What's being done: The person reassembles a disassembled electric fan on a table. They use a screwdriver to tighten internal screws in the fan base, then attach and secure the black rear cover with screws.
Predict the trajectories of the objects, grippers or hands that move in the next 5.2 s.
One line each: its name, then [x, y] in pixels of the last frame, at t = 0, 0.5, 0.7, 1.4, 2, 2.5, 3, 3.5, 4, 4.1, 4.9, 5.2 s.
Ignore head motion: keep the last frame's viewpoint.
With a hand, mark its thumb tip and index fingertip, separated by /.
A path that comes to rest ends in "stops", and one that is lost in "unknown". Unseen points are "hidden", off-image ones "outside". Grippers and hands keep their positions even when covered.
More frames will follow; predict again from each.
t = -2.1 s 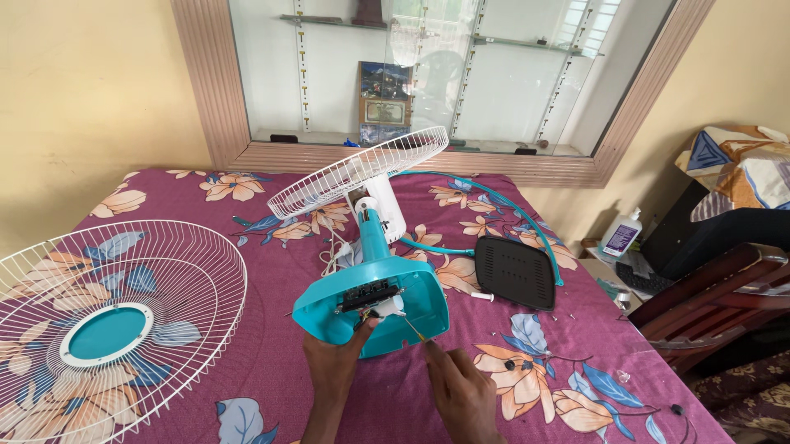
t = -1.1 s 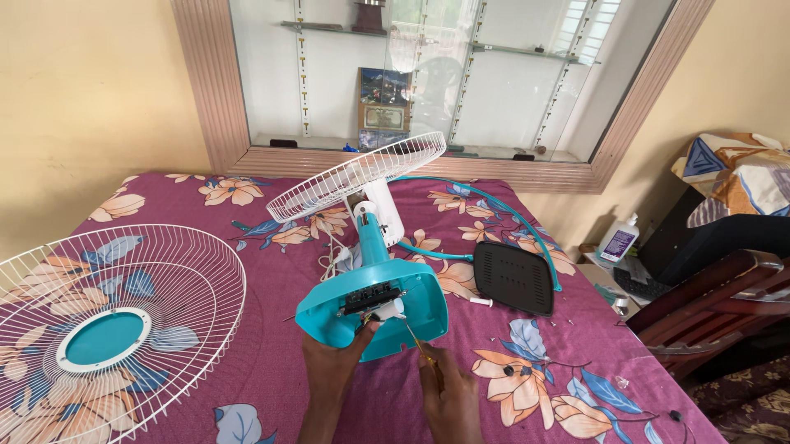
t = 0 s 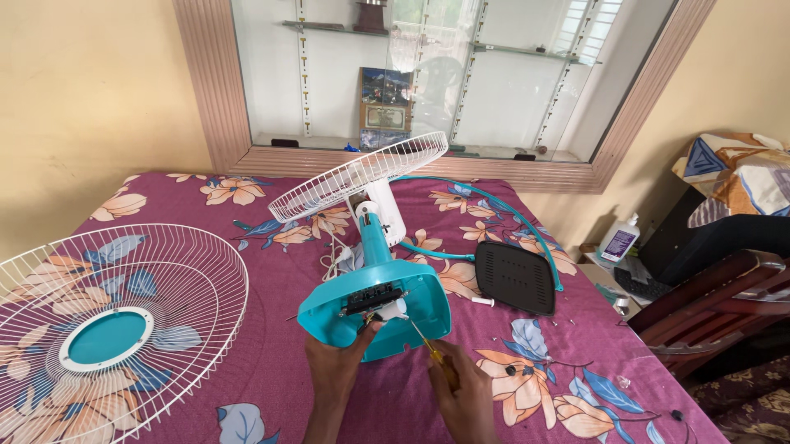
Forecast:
yellow-handled screwdriver: [432, 350] [424, 343] [423, 342] [423, 341] [421, 339] [419, 341] [419, 337] [418, 338] [418, 350] [418, 350] [430, 350] [432, 356]
left hand: [380, 323]/[352, 301] [380, 324]/[357, 308] [379, 324]/[357, 307] [379, 324]/[351, 304] [380, 327]/[355, 303] [362, 324]/[298, 292] [380, 327]/[320, 276] [381, 324]/[361, 299] [379, 323]/[359, 299] [377, 323]/[359, 299] [370, 321]/[350, 296] [370, 319]/[349, 295]
right hand: [433, 364]/[436, 345] [428, 366]/[431, 342] [429, 365]/[430, 342] [428, 365]/[429, 342] [426, 363]/[428, 338] [424, 363]/[427, 342] [425, 364]/[426, 337] [426, 363]/[424, 337] [421, 359]/[413, 346] [425, 360]/[414, 350] [431, 360]/[427, 345] [426, 361]/[428, 343]

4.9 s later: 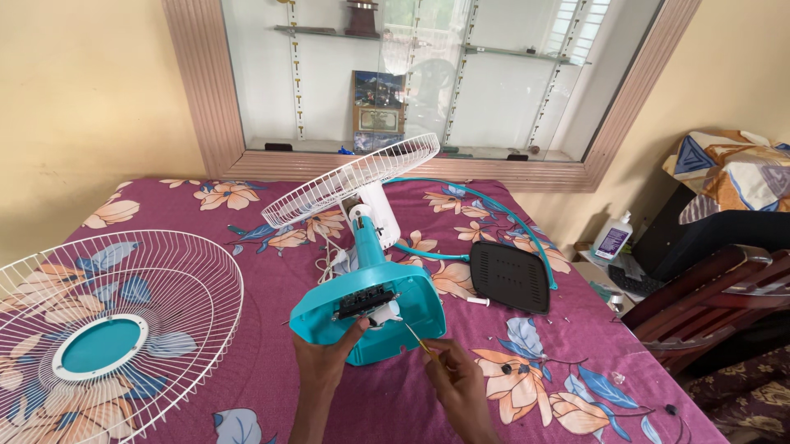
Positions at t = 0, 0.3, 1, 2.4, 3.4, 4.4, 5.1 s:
right hand: [428, 359]/[424, 344] [422, 360]/[424, 342] [423, 359]/[423, 343] [424, 350]/[402, 355] [428, 359]/[428, 346] [422, 363]/[424, 340] [415, 360]/[419, 347]

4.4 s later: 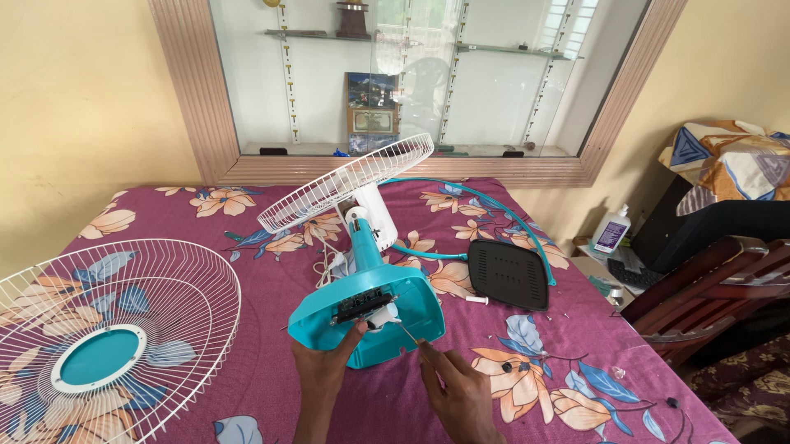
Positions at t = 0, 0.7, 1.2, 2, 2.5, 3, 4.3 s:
yellow-handled screwdriver: [416, 343] [416, 353] [412, 350] [433, 344] [412, 340] [408, 337] [411, 347]
right hand: [421, 364]/[422, 342] [414, 361]/[417, 348] [423, 353]/[416, 353] [433, 352]/[431, 342] [417, 364]/[416, 341] [415, 362]/[414, 337] [428, 349]/[409, 345]

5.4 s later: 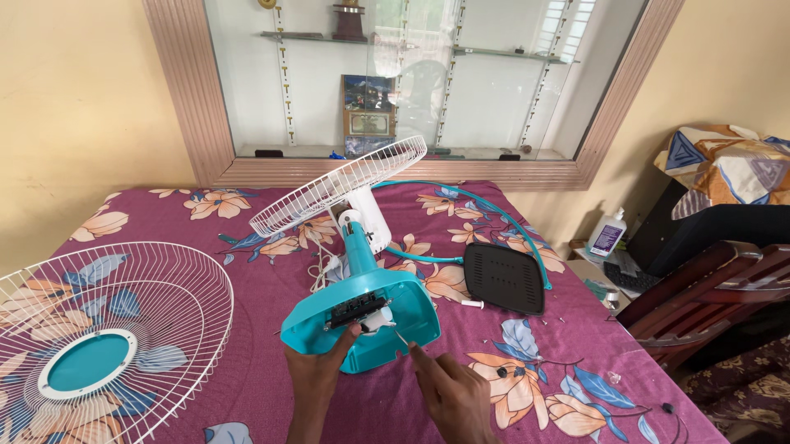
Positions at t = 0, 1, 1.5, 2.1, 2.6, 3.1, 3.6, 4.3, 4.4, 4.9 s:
yellow-handled screwdriver: [406, 344] [406, 341] [408, 349] [410, 358] [412, 357] [434, 356] [413, 342] stops
right hand: [417, 368]/[413, 344] [415, 365]/[413, 339] [416, 357]/[408, 342] [423, 352]/[400, 354] [426, 352]/[401, 359] [426, 360]/[430, 341] [421, 367]/[420, 343] [417, 367]/[416, 341] stops

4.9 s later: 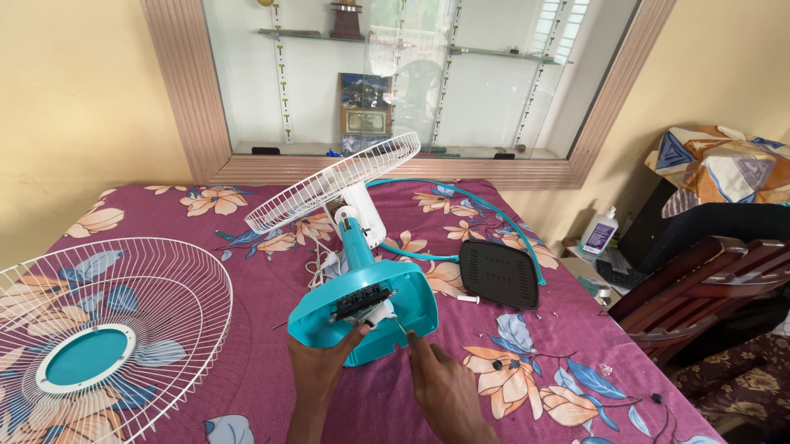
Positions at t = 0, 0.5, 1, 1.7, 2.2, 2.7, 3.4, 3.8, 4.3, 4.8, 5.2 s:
yellow-handled screwdriver: [406, 333] [406, 339] [408, 343] [409, 348] [416, 349] [440, 339] [416, 354] [413, 353] [440, 366] [463, 347] [462, 322]
left hand: [367, 326]/[341, 303] [351, 321]/[333, 303] [353, 320]/[336, 301] [353, 322]/[336, 305] [344, 322]/[329, 311] [345, 340]/[280, 328] [410, 358]/[396, 327] [415, 357]/[407, 354] [433, 371]/[426, 365] [415, 356]/[406, 337] [413, 357]/[407, 346]
right hand: [410, 357]/[413, 333] [411, 347]/[407, 336] [415, 342]/[404, 341] [423, 348]/[404, 343] [429, 344]/[411, 351] [438, 351]/[431, 336] [419, 369]/[415, 353] [420, 373]/[417, 356] [440, 361]/[435, 350] [490, 329]/[483, 329] [491, 323]/[484, 322]

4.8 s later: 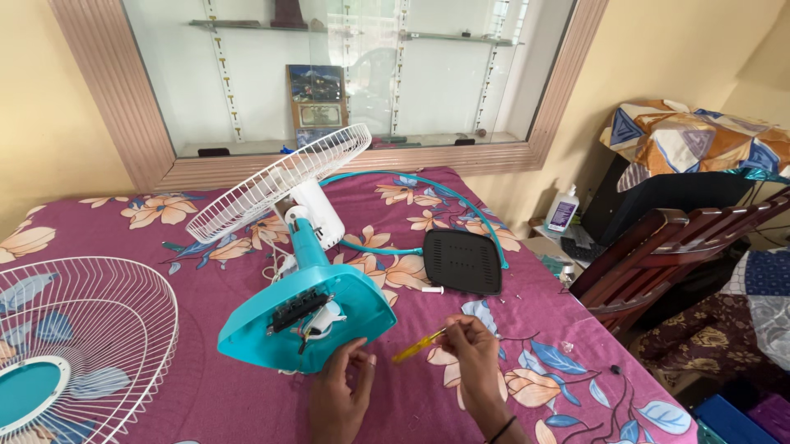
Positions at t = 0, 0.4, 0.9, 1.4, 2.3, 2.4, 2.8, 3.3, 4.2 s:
yellow-handled screwdriver: [422, 344] [421, 318] [418, 325] [420, 318] [423, 326] [421, 325] [419, 318] stops
left hand: [373, 358]/[363, 339] [373, 359]/[366, 348] [375, 358]/[369, 344] [377, 359]/[371, 346] [379, 363]/[377, 355] [379, 364]/[377, 356] [407, 363]/[405, 351] [445, 320]/[441, 304] [428, 329]/[414, 309]
right hand: [451, 321]/[445, 322] [452, 315]/[446, 315] [449, 321]/[446, 322] [440, 335]/[441, 320] [441, 339]/[442, 328] [442, 337]/[442, 326] [425, 350]/[421, 340] [440, 348]/[440, 346] [469, 303]/[474, 279]

